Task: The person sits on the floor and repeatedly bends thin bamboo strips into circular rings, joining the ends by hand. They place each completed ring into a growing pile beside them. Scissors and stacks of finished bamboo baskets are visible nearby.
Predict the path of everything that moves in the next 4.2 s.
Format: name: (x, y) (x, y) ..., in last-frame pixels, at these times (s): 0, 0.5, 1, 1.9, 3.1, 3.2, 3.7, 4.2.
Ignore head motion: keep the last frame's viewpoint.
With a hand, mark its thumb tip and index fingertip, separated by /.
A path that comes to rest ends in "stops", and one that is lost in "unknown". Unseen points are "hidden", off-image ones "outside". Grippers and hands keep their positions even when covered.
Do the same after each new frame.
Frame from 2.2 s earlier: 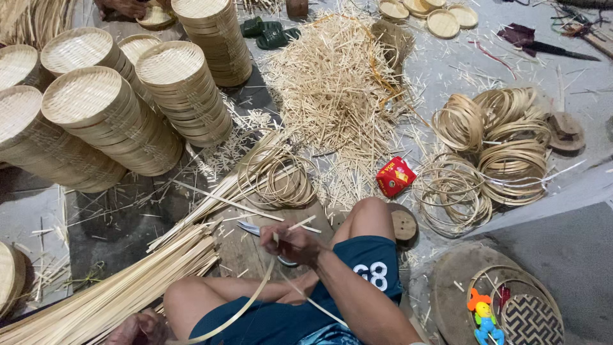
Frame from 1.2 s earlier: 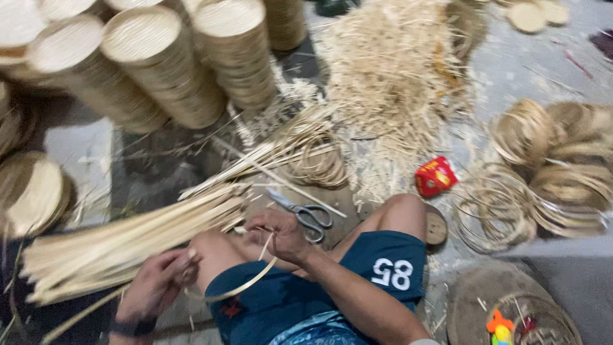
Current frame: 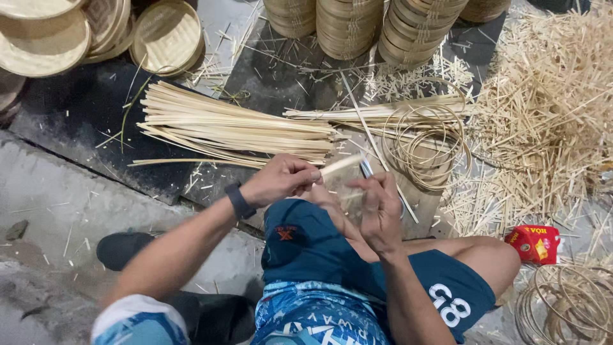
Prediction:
thin bamboo strip: (339, 166) (350, 160) (360, 178) (362, 171) (383, 195) (402, 226) (353, 170) (400, 225)
left hand: (317, 178)/(319, 187) (323, 184)/(329, 184) (331, 196)/(336, 202) (342, 189)/(345, 195) (346, 214)/(350, 221) (361, 235)/(366, 242) (341, 205)/(345, 207) (357, 235)/(361, 242)
right hand: (344, 197)/(351, 186) (354, 201)/(357, 199) (355, 202)/(359, 202) (365, 211)/(361, 209) (368, 196)/(359, 193) (356, 188)/(350, 188) (351, 218)/(353, 206) (346, 198)/(347, 198)

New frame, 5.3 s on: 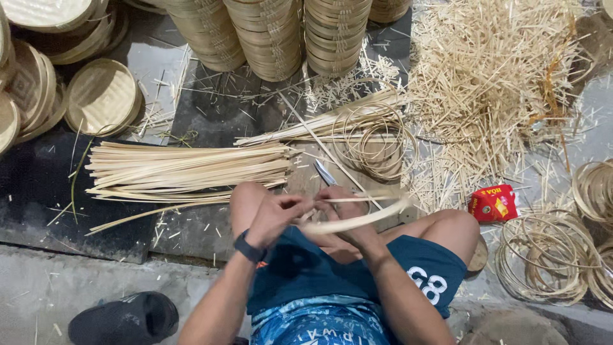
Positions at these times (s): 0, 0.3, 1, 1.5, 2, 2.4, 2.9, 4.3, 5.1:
thin bamboo strip: (352, 220) (294, 221) (303, 229) (302, 224) (306, 216) (279, 169) (271, 149) (333, 202) hidden
left hand: (310, 206)/(313, 202) (308, 209)/(311, 206) (312, 198)/(316, 205) (290, 200)/(289, 191) (282, 204)/(284, 196) (294, 212)/(296, 205) (304, 195)/(303, 193) (253, 182)/(249, 183) (217, 170)/(218, 173)
right hand: (316, 204)/(317, 200) (312, 214)/(311, 211) (321, 206)/(322, 201) (301, 222)/(302, 219) (286, 251)/(299, 259) (319, 235)/(328, 250) (338, 241)/(339, 244) (365, 189)/(367, 192) (348, 214)/(346, 219)

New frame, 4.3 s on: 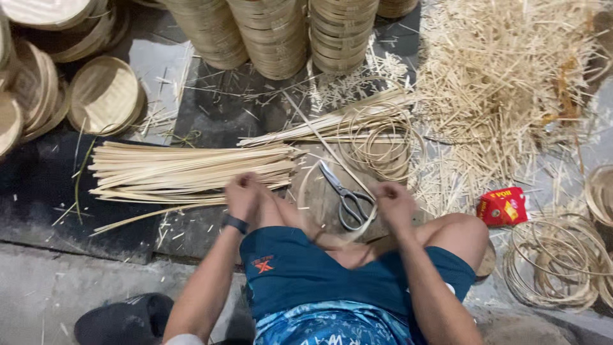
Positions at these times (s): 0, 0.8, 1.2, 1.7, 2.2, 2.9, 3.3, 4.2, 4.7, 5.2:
thin bamboo strip: hidden (179, 187) (194, 196) (242, 198) (271, 227) (268, 232) (273, 232) (302, 212) (297, 173) (337, 200)
left hand: (257, 179)/(252, 180) (220, 167)/(222, 170) (229, 184)/(227, 187) (128, 211)/(126, 199) (217, 187)/(230, 180) (276, 208)/(276, 213) (281, 220)/(274, 227) (275, 199)/(284, 209) (286, 203)/(292, 202) (310, 220)/(317, 227)
right hand: (370, 189)/(372, 192) (352, 213)/(351, 217) (334, 205)/(332, 198) (376, 184)/(376, 183) (305, 190)/(298, 176) (292, 214)/(278, 207) (288, 222)/(283, 214) (332, 181)/(336, 186) (325, 209)/(328, 206) (315, 195)/(317, 194)

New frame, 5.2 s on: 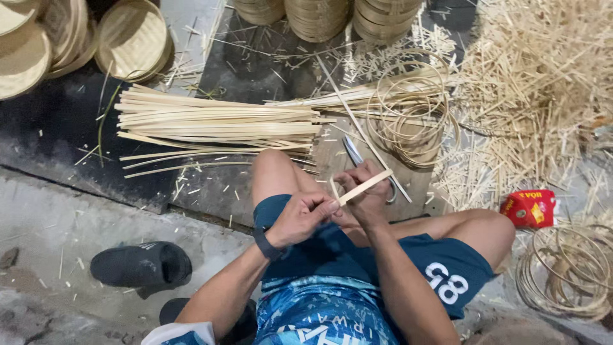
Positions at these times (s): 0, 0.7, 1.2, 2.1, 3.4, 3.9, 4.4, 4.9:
thin bamboo strip: (364, 187) (345, 157) (379, 208) (368, 195) (357, 240) (312, 204) (321, 219) (331, 236)
left hand: (332, 203)/(337, 211) (326, 180)/(332, 184) (344, 218)/(352, 217) (338, 213)/(346, 210) (338, 196)/(337, 197) (329, 188)/(332, 186) (338, 189)/(342, 188) (338, 186)/(341, 193)
right hand: (340, 178)/(343, 177) (353, 205)/(351, 205) (336, 179)/(335, 185) (338, 203)/(344, 200) (344, 190)/(345, 188) (357, 191)/(354, 179) (355, 191)/(356, 188) (346, 198)/(348, 192)

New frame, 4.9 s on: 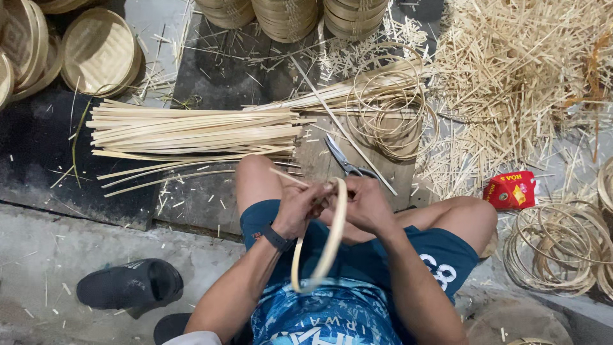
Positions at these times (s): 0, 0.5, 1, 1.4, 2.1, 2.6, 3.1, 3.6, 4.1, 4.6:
thin bamboo strip: (321, 235) (325, 187) (322, 199) (327, 208) (299, 166) (330, 257) (320, 232) hidden hidden hidden
left hand: (322, 184)/(327, 191) (305, 195)/(306, 185) (301, 198)/(304, 190) (305, 200)/(310, 193) (289, 189)/(287, 183) (318, 175)/(323, 211) (296, 168)/(298, 180) (235, 148)/(239, 153) (233, 143)/(235, 143) (226, 145)/(227, 147)
right hand: (331, 196)/(333, 190) (313, 193)/(311, 208) (311, 236)/(322, 245) (313, 238)/(326, 250) (404, 201)/(399, 194) (319, 219)/(321, 211) (330, 195)/(332, 187) (364, 176)/(362, 180) (355, 188)/(351, 194) (349, 194)/(345, 200)

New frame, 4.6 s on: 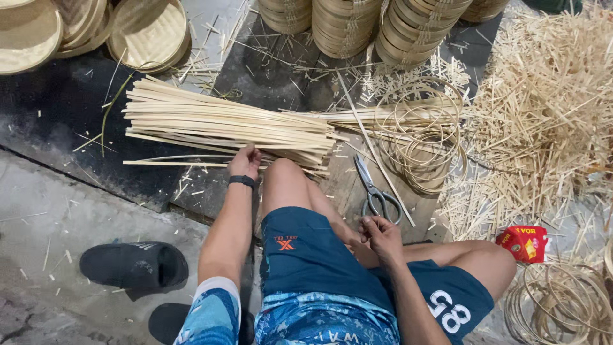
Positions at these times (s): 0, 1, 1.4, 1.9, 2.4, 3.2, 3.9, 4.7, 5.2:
thin bamboo strip: (235, 151) (292, 210) (302, 223) (294, 224) (294, 227) (301, 227) (325, 201) (352, 187) (327, 177)
left hand: (251, 142)/(251, 144) (146, 177)/(165, 163) (267, 185)/(266, 194) (289, 196)/(279, 203) (296, 198)/(296, 202) (302, 210)/(302, 215) (306, 199)/(307, 209) (324, 208)/(329, 212) (338, 214)/(340, 212)
right hand: (366, 218)/(359, 222) (421, 186)/(429, 184) (339, 208)/(324, 193) (329, 213)/(305, 208) (328, 214)/(308, 206) (316, 219)/(316, 207) (340, 212)/(347, 195) (346, 204)/(346, 202) (357, 213)/(362, 201)

